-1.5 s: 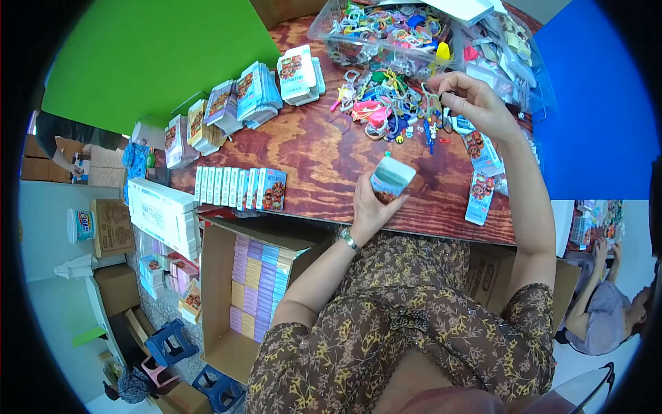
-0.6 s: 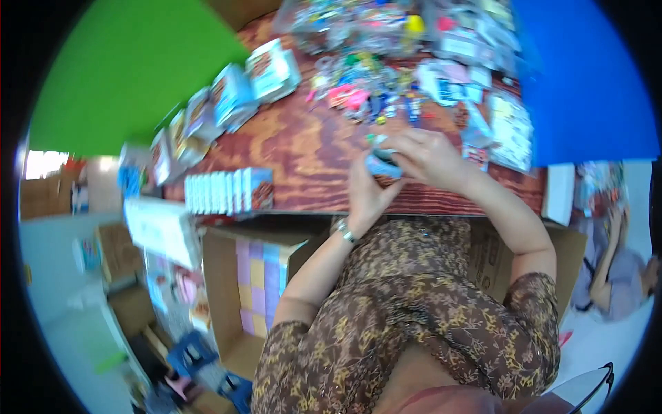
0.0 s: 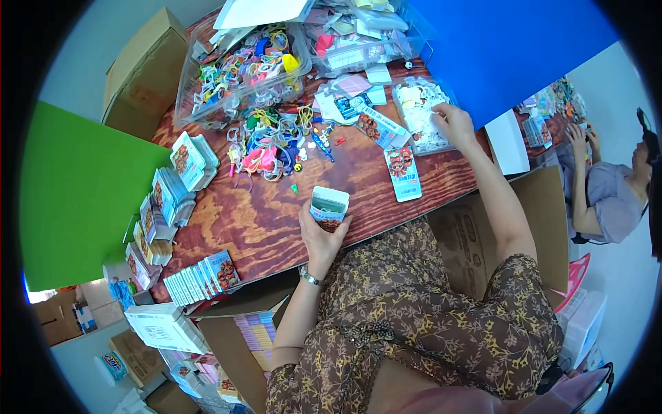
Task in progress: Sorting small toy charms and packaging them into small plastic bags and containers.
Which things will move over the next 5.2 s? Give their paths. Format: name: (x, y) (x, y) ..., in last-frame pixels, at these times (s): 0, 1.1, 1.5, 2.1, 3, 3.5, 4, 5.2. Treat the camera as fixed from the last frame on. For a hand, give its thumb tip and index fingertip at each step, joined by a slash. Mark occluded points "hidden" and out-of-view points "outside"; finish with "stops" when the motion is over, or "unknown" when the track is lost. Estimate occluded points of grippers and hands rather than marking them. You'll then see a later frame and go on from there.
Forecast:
small blue printed carton: (328, 210) (328, 210) (328, 209) (331, 207) (330, 202) (315, 219) (327, 218) (329, 217)
pale yellow paper slip: hidden (426, 97) (432, 101) (445, 115) (335, 197) hidden hidden hidden
left hand: (348, 219)/(313, 197) (346, 221)/(313, 199) (346, 220)/(314, 199) (348, 218)/(316, 197) (352, 208)/(313, 191) (338, 217)/(284, 206) (343, 231)/(301, 213) (326, 224)/(320, 218)
right hand: (435, 113)/(436, 110) (431, 103)/(432, 98) (430, 107)/(434, 101) (437, 121)/(437, 111) (348, 191)/(337, 178) (346, 220)/(340, 205) (345, 225)/(337, 217) (339, 219)/(330, 213)

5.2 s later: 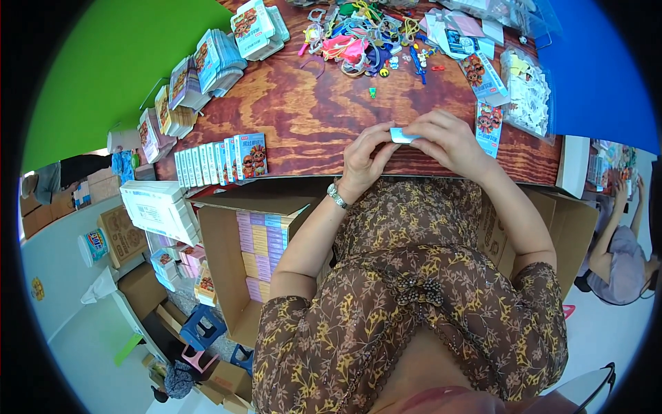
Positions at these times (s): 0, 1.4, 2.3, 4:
small blue printed carton: (404, 137) (401, 139) (267, 151) (266, 158)
small blue printed carton: (488, 128) (488, 128) (486, 131) (423, 126)
left hand: (395, 144)/(392, 134) (400, 148)/(398, 137) (261, 150)/(247, 133) (432, 157)/(407, 106)
right hand: (417, 143)/(410, 133) (422, 147)/(408, 131) (475, 151)/(494, 121) (457, 33)/(461, 30)

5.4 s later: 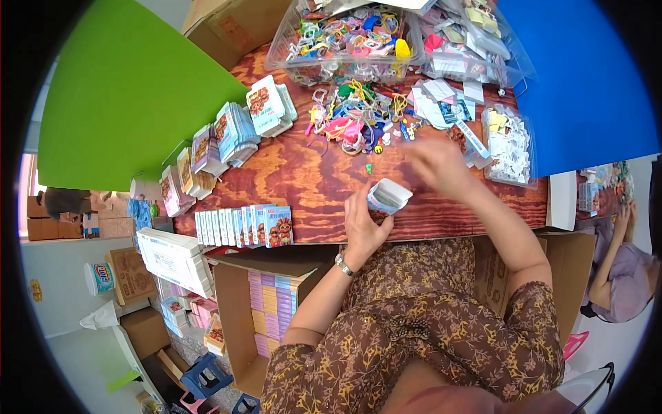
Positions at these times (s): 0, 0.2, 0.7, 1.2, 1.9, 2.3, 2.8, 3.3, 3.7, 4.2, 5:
small blue printed carton: (387, 199) (385, 205) (386, 206) (388, 205) (393, 199) (397, 191) (406, 191) (406, 192) (409, 196) (404, 193) (396, 199)
charm with yellow cord: (398, 106) (398, 106) (398, 106) (395, 124) (390, 180) (397, 190) (403, 189) (411, 188) (418, 188) (411, 191) (404, 196)
left hand: (386, 215)/(369, 183) (385, 219)/(368, 188) (386, 222)/(370, 188) (387, 220)/(370, 188) (400, 210)/(377, 179) (400, 209)/(380, 177) (409, 214)/(392, 178) (409, 212)/(392, 180) (411, 213)/(392, 179) (410, 209)/(391, 175) (407, 215)/(387, 180)
right hand: (412, 161)/(402, 150) (409, 109)/(401, 102) (415, 99)/(415, 94) (401, 130)/(399, 127) (402, 184)/(399, 181) (407, 187)/(401, 173) (410, 203)/(405, 196) (415, 209)/(408, 200) (420, 183)/(418, 174) (420, 201)/(415, 186) (499, 119)/(507, 114)

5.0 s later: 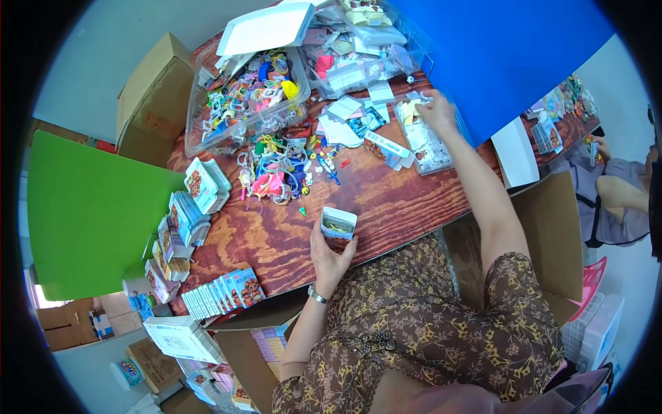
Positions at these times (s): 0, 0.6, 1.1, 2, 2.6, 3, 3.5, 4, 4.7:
small blue printed carton: (337, 229) (342, 230) (344, 227) (355, 221) (352, 219) (347, 214) (362, 220) (343, 232) (345, 232)
charm with yellow cord: (336, 227) (341, 229) (343, 226) (355, 218) (349, 217) (345, 217) hidden hidden hidden
pale yellow paper slip: (412, 109) (422, 133) (436, 130) (447, 130) hidden hidden hidden hidden hidden
left hand: (354, 239)/(322, 215) (358, 241)/(326, 216) (358, 238)/(328, 213) (366, 235)/(336, 208) (364, 226)/(332, 202) (367, 227)/(325, 208) (356, 232)/(351, 225) (340, 240)/(335, 234) (343, 242)/(340, 233)
right hand: (417, 106)/(425, 97) (419, 135)/(423, 130) (429, 137)/(433, 131) (441, 129)/(441, 124) (361, 217)/(350, 206) (366, 222)/(361, 209) (381, 213)/(373, 209) (358, 231)/(352, 225) (361, 242)/(348, 236)

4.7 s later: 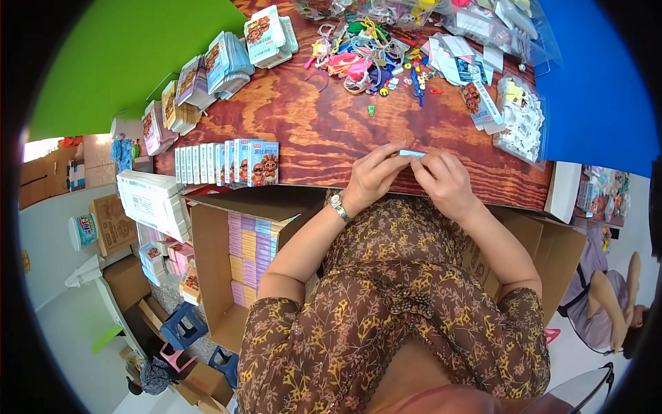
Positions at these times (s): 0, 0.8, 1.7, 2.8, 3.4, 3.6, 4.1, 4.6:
small blue printed carton: (411, 155) (407, 160) (280, 161) stops
small blue printed carton: (481, 106) (481, 106) (477, 102) (384, 140) (390, 143) (381, 140) (363, 150) (364, 140)
pale pink card packet: hidden hidden hidden (456, 46) (401, 136) (389, 140) (365, 148) hidden
left hand: (400, 164)/(407, 154) (402, 169)/(405, 157) (288, 152)/(274, 123) (394, 161)/(367, 130) (398, 160)/(370, 122) (392, 159)/(364, 125) (374, 165)/(343, 134) (374, 157)/(343, 126)
right hand: (423, 174)/(415, 161) (426, 172)/(416, 153) (483, 125)/(485, 97) (464, 49)/(462, 44) (418, 136)/(412, 125) (403, 148)/(395, 138) (421, 86)/(427, 78) (432, 104)/(435, 91)

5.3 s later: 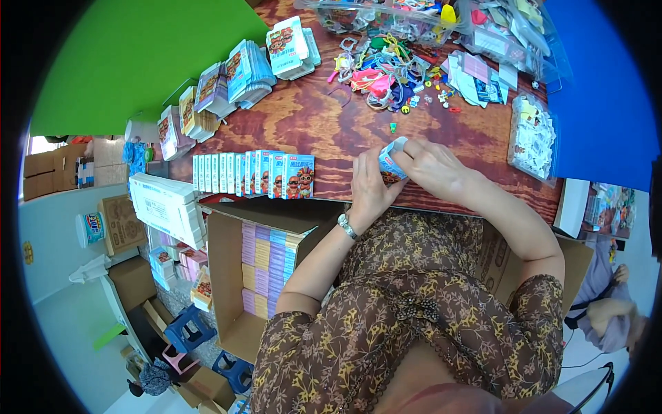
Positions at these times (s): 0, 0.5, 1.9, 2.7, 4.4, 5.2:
small blue printed carton: (393, 162) (393, 163) (401, 168) (384, 163) (417, 169) (418, 170)
blue strap charm: (420, 135) (401, 161) hidden hidden (419, 171) (421, 172)
left hand: (401, 179)/(381, 144) (402, 179)/(381, 146) (398, 185)/(386, 151) (386, 179)/(364, 148) (421, 183)/(404, 144) (422, 184)/(408, 145)
right hand: (409, 169)/(401, 158) (415, 170)/(404, 159) (416, 169)/(410, 161) (405, 99)/(411, 88) (535, 141)/(537, 138) (521, 110)/(528, 115)

